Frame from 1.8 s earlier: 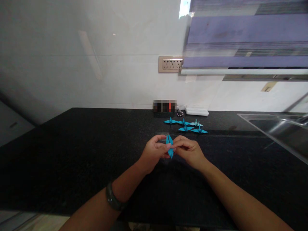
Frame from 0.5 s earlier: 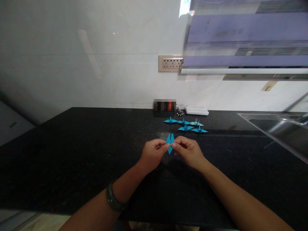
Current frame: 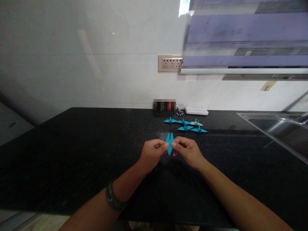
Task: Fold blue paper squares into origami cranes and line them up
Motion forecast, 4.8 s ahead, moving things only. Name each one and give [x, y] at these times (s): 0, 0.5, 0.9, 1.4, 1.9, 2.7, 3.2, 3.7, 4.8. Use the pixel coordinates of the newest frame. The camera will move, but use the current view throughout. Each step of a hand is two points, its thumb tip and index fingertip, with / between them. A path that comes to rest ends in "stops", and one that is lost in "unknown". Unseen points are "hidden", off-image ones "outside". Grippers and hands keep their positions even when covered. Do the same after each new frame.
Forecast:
left hand: [169, 144]/[169, 148] [169, 145]/[169, 149] [168, 143]/[168, 149] [170, 145]/[168, 150] [169, 143]/[169, 145] [171, 145]/[175, 139] [167, 142]/[167, 144] [166, 140]/[168, 144] [167, 141]/[169, 147]

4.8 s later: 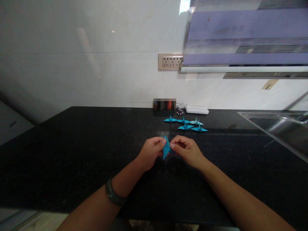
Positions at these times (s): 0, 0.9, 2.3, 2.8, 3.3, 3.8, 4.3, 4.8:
left hand: [167, 140]/[168, 145] [171, 146]/[172, 149] [171, 146]/[172, 147] [170, 144]/[170, 146] [170, 143]/[169, 146] [170, 144]/[168, 147] [167, 140]/[168, 143] [172, 145]/[169, 144]
right hand: [171, 145]/[171, 147] [173, 146]/[170, 142] [174, 147]/[172, 148] [174, 149]/[170, 149] [174, 149]/[170, 149] [174, 151]/[170, 151] [176, 142]/[172, 145] [172, 144]/[173, 147]

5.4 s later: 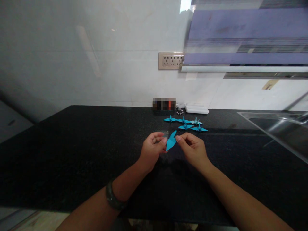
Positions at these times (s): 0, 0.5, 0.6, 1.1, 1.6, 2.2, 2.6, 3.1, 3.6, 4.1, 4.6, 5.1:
blue origami paper crane: [171, 142] [170, 142] [171, 143] [170, 147] [172, 148] [175, 151] [172, 146] [171, 146] [172, 146] [172, 140] [173, 138] [174, 136]
left hand: [168, 139]/[165, 138] [171, 143]/[170, 148] [171, 144]/[170, 148] [169, 143]/[168, 151] [170, 142]/[170, 155] [172, 154]/[175, 160] [169, 152]/[172, 157] [167, 152]/[169, 157] [169, 153]/[171, 156] [166, 145]/[169, 150] [165, 142]/[167, 146] [165, 141]/[168, 143]
right hand: [177, 139]/[178, 144] [175, 143]/[175, 149] [177, 139]/[175, 144] [171, 145]/[174, 150] [172, 145]/[173, 152] [176, 151]/[177, 157] [176, 147]/[172, 154] [176, 145]/[171, 155] [176, 145]/[173, 153] [177, 142]/[174, 148] [178, 139]/[179, 144] [179, 137]/[182, 144]

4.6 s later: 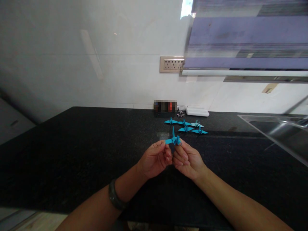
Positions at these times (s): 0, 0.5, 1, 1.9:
left hand: [166, 145]/[168, 148] [166, 144]/[169, 145] [159, 136]/[169, 149] [164, 139]/[165, 148]

